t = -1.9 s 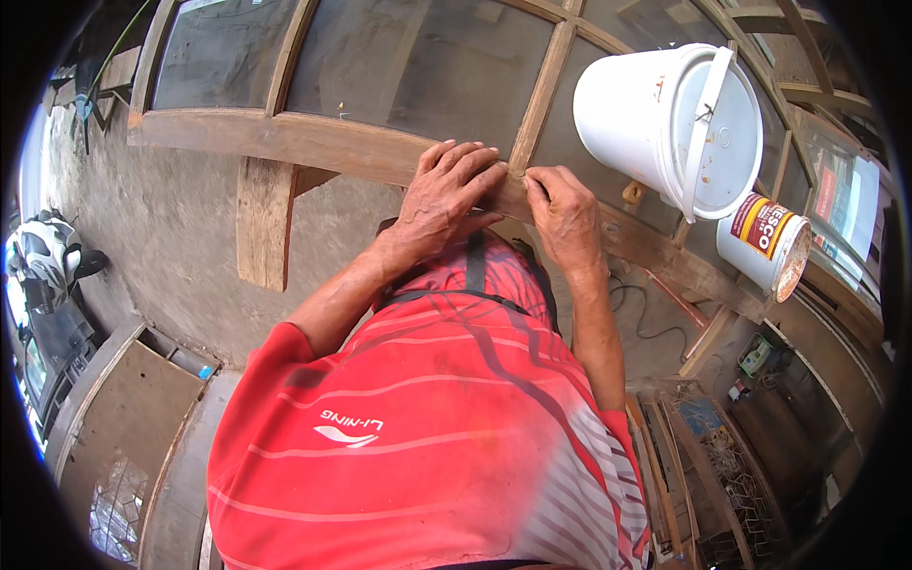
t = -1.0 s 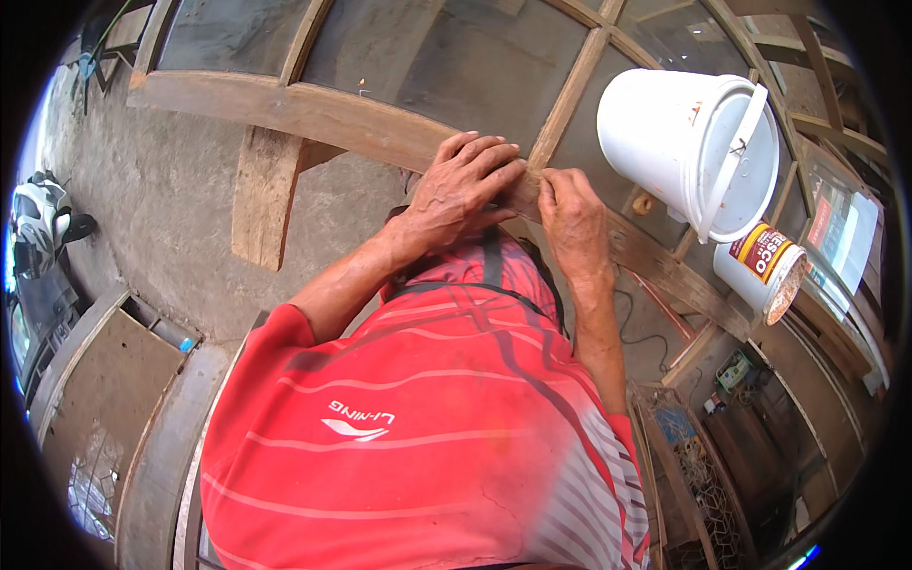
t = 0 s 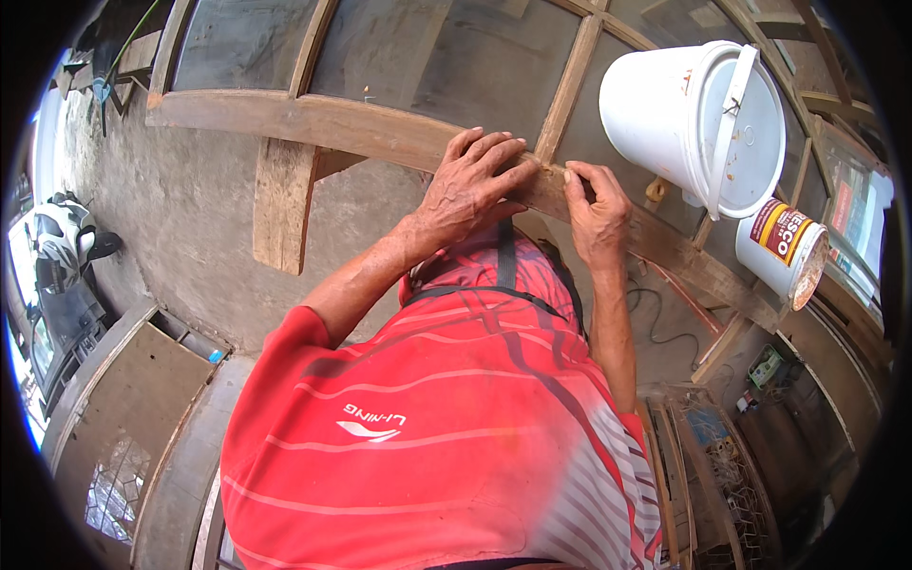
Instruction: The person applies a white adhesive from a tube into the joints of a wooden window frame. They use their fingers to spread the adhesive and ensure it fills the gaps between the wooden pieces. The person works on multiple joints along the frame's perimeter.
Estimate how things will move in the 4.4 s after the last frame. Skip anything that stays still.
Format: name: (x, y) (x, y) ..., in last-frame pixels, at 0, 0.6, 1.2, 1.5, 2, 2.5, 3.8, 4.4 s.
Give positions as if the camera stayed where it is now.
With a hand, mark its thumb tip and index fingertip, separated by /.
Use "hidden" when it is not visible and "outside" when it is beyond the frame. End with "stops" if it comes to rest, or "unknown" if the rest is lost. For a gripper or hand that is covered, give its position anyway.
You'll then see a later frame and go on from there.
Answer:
left hand: (516, 208)/(537, 163) (515, 206)/(545, 170) (515, 202)/(543, 172) (515, 199)/(541, 169) (512, 199)/(541, 163) (515, 198)/(542, 166) (539, 215)/(557, 164) (524, 219)/(551, 167)

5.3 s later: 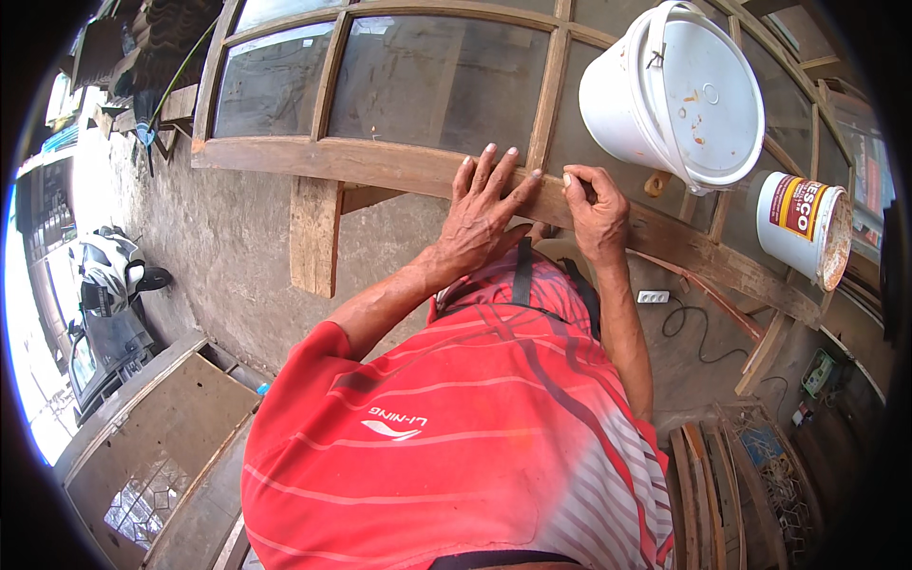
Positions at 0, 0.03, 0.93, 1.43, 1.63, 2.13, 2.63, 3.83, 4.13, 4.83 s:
left hand: (525, 228)/(538, 173) (526, 228)/(538, 173) (526, 227)/(534, 168) (524, 235)/(538, 180) (529, 233)/(542, 177) (541, 251)/(558, 197) (545, 234)/(550, 188) (526, 227)/(532, 172) (531, 228)/(546, 176) (522, 248)/(527, 203)
right hand: (568, 178)/(568, 171) (567, 178)/(568, 171) (567, 180)/(568, 171) (567, 179)/(568, 171) (567, 180)/(568, 171) (569, 176)/(568, 168) (578, 200)/(575, 192) (594, 224)/(593, 213) (596, 226)/(594, 216) (841, 246)/(843, 242)

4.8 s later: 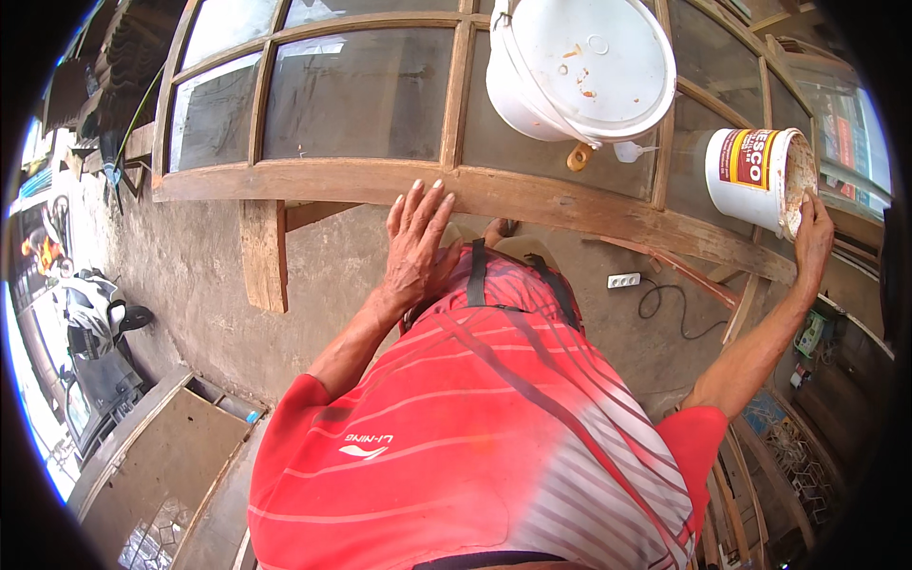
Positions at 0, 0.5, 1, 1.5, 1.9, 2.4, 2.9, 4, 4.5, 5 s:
small white glue bottle with nozzle: (628, 151) (628, 151) (642, 165) (509, 205) (507, 201) (501, 200) (498, 199) (503, 197) (505, 197) (514, 197)
left hand: (456, 244)/(451, 198) (481, 234)/(487, 195) (456, 254)/(459, 219) (443, 216)/(427, 172) stops
right hand: (807, 194)/(809, 190) (635, 167)/(667, 146) (616, 166)/(627, 155) (511, 214)/(519, 200) (517, 210)/(521, 198) (510, 207)/(513, 197) (506, 206)/(510, 198) (513, 204)/(515, 194) (512, 204)/(517, 195) (526, 201)/(526, 192)

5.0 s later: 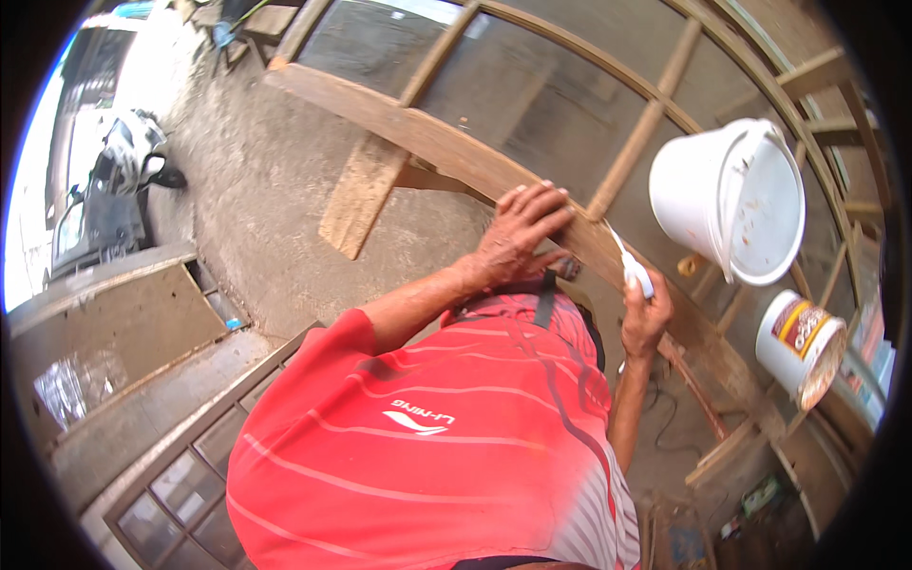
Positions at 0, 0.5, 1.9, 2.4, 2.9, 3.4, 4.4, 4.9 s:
small white glue bottle with nozzle: (634, 272) (604, 260) (659, 452) (715, 447) (765, 414) (761, 413) (755, 418) (757, 424)
left hand: (560, 253)/(566, 208) (568, 259)/(575, 208) (633, 345)/(664, 334) (713, 389)/(732, 388) (715, 387)/(739, 370) (704, 380)/(732, 362) (708, 394)/(732, 373) (699, 406)/(717, 379)
right hand: (630, 276)/(631, 267) (595, 276)/(605, 256) (653, 454)/(662, 450) (709, 447)/(717, 444) (758, 415)/(768, 415) (756, 409)/(769, 410) stops

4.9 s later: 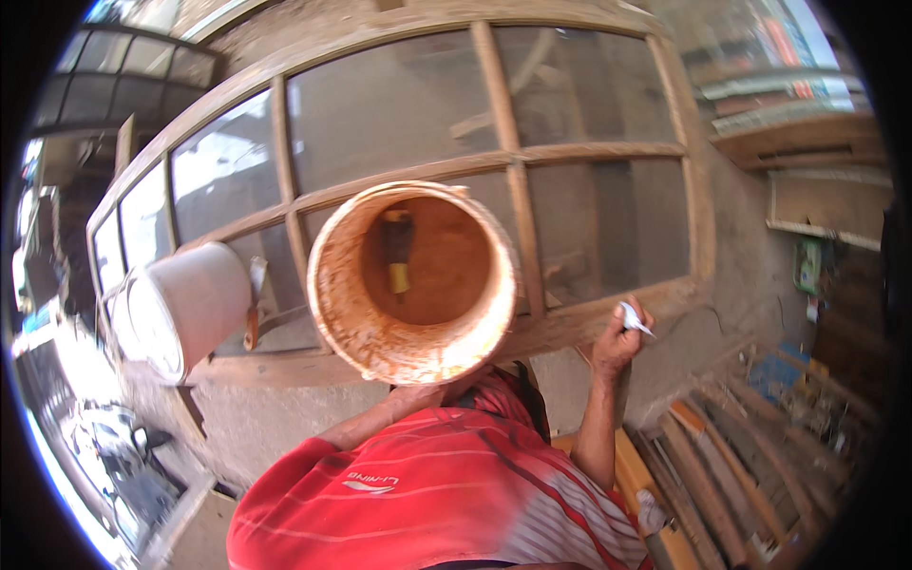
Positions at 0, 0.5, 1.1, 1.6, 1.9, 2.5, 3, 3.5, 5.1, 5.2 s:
small white glue bottle with nozzle: (633, 318) (644, 332) (659, 486) (673, 477) (707, 431) (758, 318) (780, 235) (728, 175) (623, 68) (623, 68)
open stained bucket with red and yellow label: (413, 282) (413, 282) (413, 282) (413, 282) (413, 282) (413, 282) (392, 276) (417, 272) (655, 236) (663, 226)
left hand: (468, 388)/(464, 347) (485, 366)/(483, 328) (440, 313)/(433, 285) (434, 305)/(419, 274) (421, 315)/(410, 285) (353, 308)/(318, 323) (327, 294)/(309, 292) (366, 325)/(339, 331) (641, 296)/(593, 316) (642, 290)/(589, 307)
right hand: (617, 307)/(628, 296) (633, 318)/(640, 307) (650, 472)/(660, 465) (666, 466)/(672, 459) (693, 421)/(699, 410) (741, 313)/(744, 303) (763, 234)/(765, 225) (713, 180)/(709, 170) (654, 54)/(657, 50) (671, 59)/(672, 54)

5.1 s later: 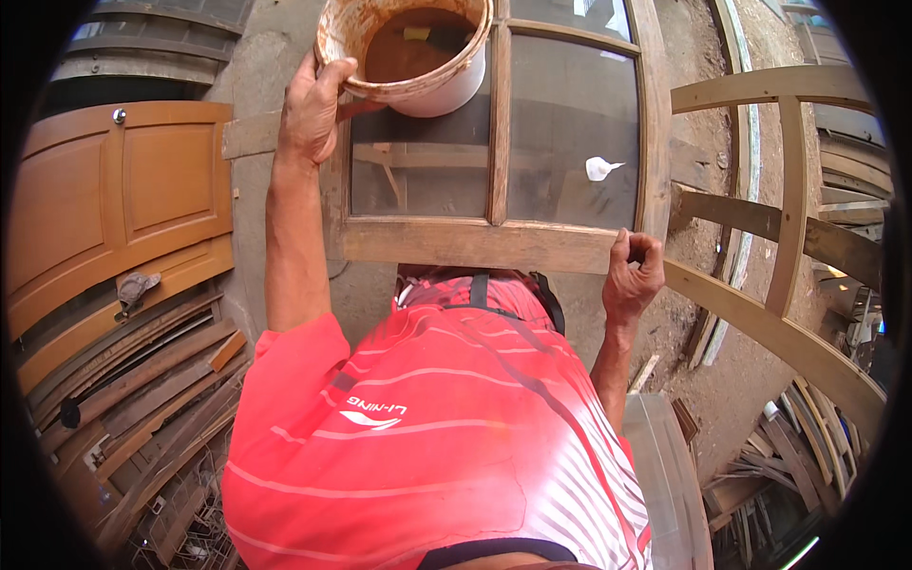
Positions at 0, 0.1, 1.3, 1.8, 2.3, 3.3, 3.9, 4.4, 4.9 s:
open stained bucket with red and yellow label: (409, 50) (417, 53) (418, 78) stops
left hand: (352, 58)/(350, 34) (360, 46)/(360, 26) (405, 178)/(401, 165) (394, 170)/(390, 164) (438, 196)/(428, 179) (505, 256)/(497, 215) (500, 251)/(491, 224) (399, 332)/(402, 328) (385, 395)/(392, 384)
right hand: (620, 234)/(626, 241) (618, 220)/(625, 221) (413, 34)/(420, 35) (435, 56)/(436, 44) (516, 224)/(513, 216) (526, 240)/(504, 216) (527, 253)/(510, 217) (528, 228)/(515, 216) (401, 267)/(398, 259)

